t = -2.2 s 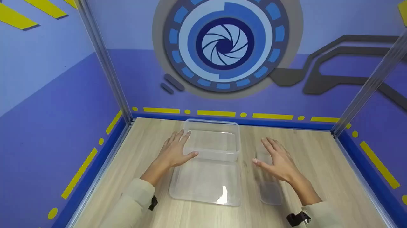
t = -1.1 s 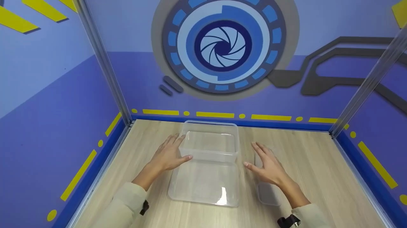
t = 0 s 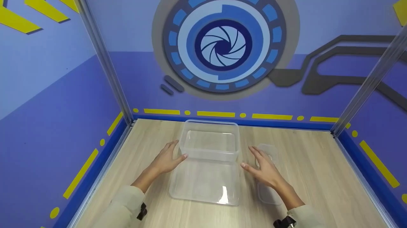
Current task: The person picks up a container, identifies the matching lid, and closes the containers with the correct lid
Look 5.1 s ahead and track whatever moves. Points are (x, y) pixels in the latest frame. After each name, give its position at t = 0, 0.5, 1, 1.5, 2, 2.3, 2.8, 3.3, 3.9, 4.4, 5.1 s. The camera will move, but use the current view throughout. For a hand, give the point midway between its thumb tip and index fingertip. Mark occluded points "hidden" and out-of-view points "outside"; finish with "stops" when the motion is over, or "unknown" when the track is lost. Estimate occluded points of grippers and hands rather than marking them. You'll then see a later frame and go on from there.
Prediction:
left hand: (185, 149) (181, 153) (181, 157) (179, 162) (177, 167) (178, 169) (179, 174) (179, 172) (181, 169) stops
right hand: (248, 157) (246, 161) (243, 165) (241, 169) (240, 174) (239, 175) (238, 177) (238, 182) (238, 180) (237, 180) (240, 178)

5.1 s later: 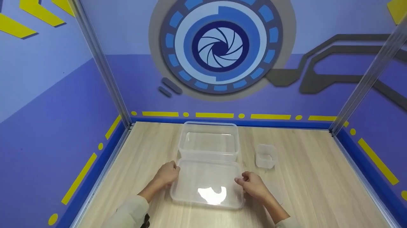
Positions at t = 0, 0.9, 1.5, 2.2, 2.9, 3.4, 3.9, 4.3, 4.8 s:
large clear rectangular lid: (207, 184) (207, 180) (208, 178) (208, 171) (209, 165) (209, 158) (210, 152) (210, 149) (211, 144)
left hand: (181, 171) (178, 169) (177, 167) (178, 161) (178, 155) (177, 149) (178, 144) (177, 142) (176, 139)
right hand: (240, 179) (241, 176) (242, 173) (243, 169) (244, 163) (244, 156) (246, 150) (247, 148) (248, 146)

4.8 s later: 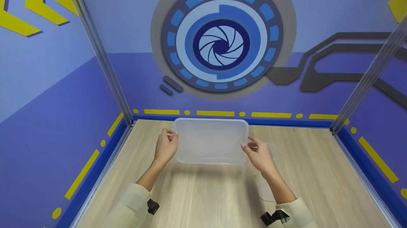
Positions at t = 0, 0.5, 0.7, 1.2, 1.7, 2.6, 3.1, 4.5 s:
large clear rectangular lid: (211, 141) (211, 139) (212, 139) (213, 137) (213, 136) (214, 143) (215, 146) (215, 149)
left hand: (177, 136) (176, 134) (175, 134) (175, 134) (176, 135) (178, 142) (180, 145) (183, 149)
right hand: (248, 143) (250, 139) (252, 138) (254, 139) (256, 142) (253, 145) (255, 148) (252, 153)

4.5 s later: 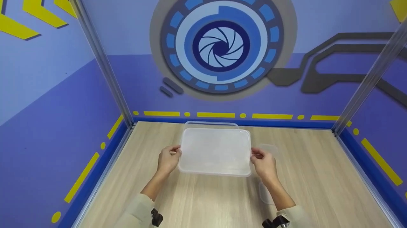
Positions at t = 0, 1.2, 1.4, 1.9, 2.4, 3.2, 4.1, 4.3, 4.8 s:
large clear rectangular lid: (215, 151) (215, 134) (215, 132) (213, 129) (213, 128) (213, 128) (211, 131) (212, 132) (211, 136)
left hand: (183, 151) (182, 134) (182, 132) (182, 130) (183, 130) (183, 132) (182, 134) (183, 136) (183, 139)
right hand: (253, 155) (252, 139) (252, 138) (249, 135) (249, 133) (248, 133) (244, 138) (245, 139) (243, 142)

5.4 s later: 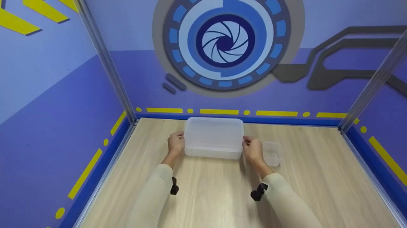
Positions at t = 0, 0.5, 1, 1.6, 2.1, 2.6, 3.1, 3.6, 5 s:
left hand: (186, 137) (186, 137) (186, 137) (186, 137) (186, 137) (187, 137) (198, 134) (217, 137) (232, 145)
right hand: (245, 141) (245, 142) (245, 142) (245, 142) (245, 142) (243, 143) (245, 141) (248, 141) (263, 143)

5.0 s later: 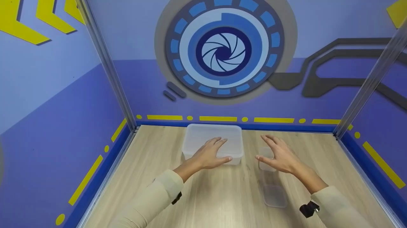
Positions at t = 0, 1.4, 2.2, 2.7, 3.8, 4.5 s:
left hand: (231, 150) (250, 167) (261, 180) (265, 189) (269, 196) (268, 196)
right hand: (261, 148) (270, 166) (271, 181) (276, 188) (279, 198) (277, 197)

